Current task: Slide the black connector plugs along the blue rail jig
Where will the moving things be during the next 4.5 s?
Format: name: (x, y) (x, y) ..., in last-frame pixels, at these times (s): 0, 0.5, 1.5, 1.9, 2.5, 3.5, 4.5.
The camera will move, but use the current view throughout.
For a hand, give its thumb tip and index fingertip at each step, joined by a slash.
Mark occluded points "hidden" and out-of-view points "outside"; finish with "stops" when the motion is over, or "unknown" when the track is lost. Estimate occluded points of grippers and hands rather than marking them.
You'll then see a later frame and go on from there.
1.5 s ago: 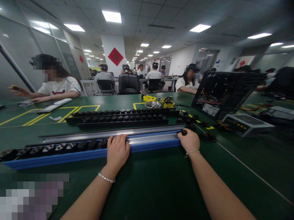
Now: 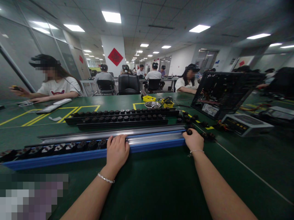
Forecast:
black connector plug: (189, 132) (190, 132) (202, 132) (200, 132) (203, 128) hidden hidden
left hand: (127, 142)/(128, 135) (126, 142)/(128, 136) (126, 142)/(128, 136) (126, 142)/(128, 136) (126, 142)/(126, 136) (116, 143)/(115, 136) (116, 143)/(115, 136)
right hand: (186, 132)/(186, 131) (186, 132)/(187, 131) (197, 133)/(198, 131) (196, 133)/(197, 129) (200, 128)/(203, 125) (121, 143)/(122, 140) (125, 143)/(125, 137)

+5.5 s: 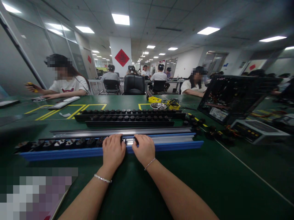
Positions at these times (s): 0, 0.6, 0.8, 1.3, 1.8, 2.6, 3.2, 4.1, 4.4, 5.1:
black connector plug: (136, 141) (139, 141) (139, 141) (141, 141) (142, 140) (143, 140) (145, 140) (148, 139) stops
right hand: (135, 142)/(133, 136) (137, 141)/(136, 136) (138, 140)/(136, 136) (139, 140)/(138, 137) (141, 140)/(139, 136) (141, 140)/(143, 138) (143, 140)/(144, 134) (147, 140)/(147, 135) stops

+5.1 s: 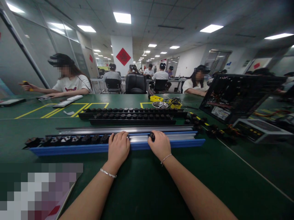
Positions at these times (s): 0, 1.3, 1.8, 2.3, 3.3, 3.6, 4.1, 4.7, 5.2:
black connector plug: (153, 136) (158, 137) (159, 136) (162, 136) (163, 136) (165, 136) (166, 136) (167, 136) (169, 136)
right hand: (151, 137)/(151, 134) (157, 137)/(156, 132) (158, 137)/(158, 132) (160, 137)/(159, 132) (162, 136)/(162, 131) (163, 136)/(163, 132) (164, 136)/(164, 131) (165, 136)/(165, 131) (167, 136)/(167, 131)

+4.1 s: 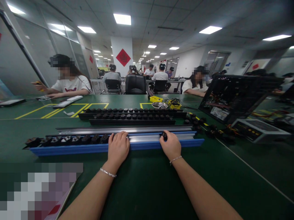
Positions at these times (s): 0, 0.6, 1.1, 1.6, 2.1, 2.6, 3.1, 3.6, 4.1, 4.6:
black connector plug: (165, 136) (166, 136) (168, 136) (169, 136) (171, 135) (173, 135) (175, 135) (176, 135) (178, 134) (179, 135)
right hand: (163, 136)/(163, 131) (165, 136)/(165, 131) (166, 136)/(167, 131) (167, 136)/(168, 131) (170, 136)/(170, 131) (171, 136)/(171, 131) (173, 135)/(173, 130) (175, 135)/(175, 131) (176, 135)/(177, 131) (178, 135)/(179, 131)

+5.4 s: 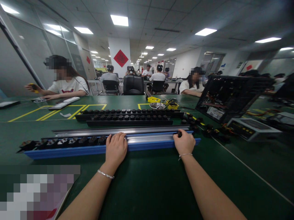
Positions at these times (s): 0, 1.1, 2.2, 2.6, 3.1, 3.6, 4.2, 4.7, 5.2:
black connector plug: (180, 134) (185, 133) (190, 133) (193, 133) (194, 133) (196, 132) (200, 132) (200, 132) (219, 138)
right hand: (178, 135)/(178, 131) (183, 135)/(184, 130) (188, 134)/(190, 130) (191, 134)/(193, 130) (192, 133)/(193, 130) (195, 134)/(195, 130) (198, 134)/(199, 130) (197, 133)/(198, 130) (217, 140)/(217, 136)

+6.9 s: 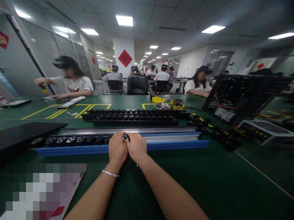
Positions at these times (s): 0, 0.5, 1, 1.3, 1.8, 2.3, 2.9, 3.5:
black connector plug: (125, 137) (129, 138) (132, 138) (135, 139) (139, 138) (144, 138) (151, 138) (157, 138)
left hand: (123, 140)/(125, 133) (124, 141)/(126, 134) (126, 139)/(128, 136) (126, 139)/(129, 136) (127, 139)/(130, 136) (135, 143)/(138, 137) (140, 146)/(140, 138) (140, 146)/(140, 137)
right hand: (126, 140)/(125, 136) (128, 140)/(128, 136) (133, 139)/(133, 136) (135, 140)/(135, 136) (138, 139)/(138, 135) (143, 139)/(143, 135) (150, 138)/(150, 134) (156, 138)/(156, 134)

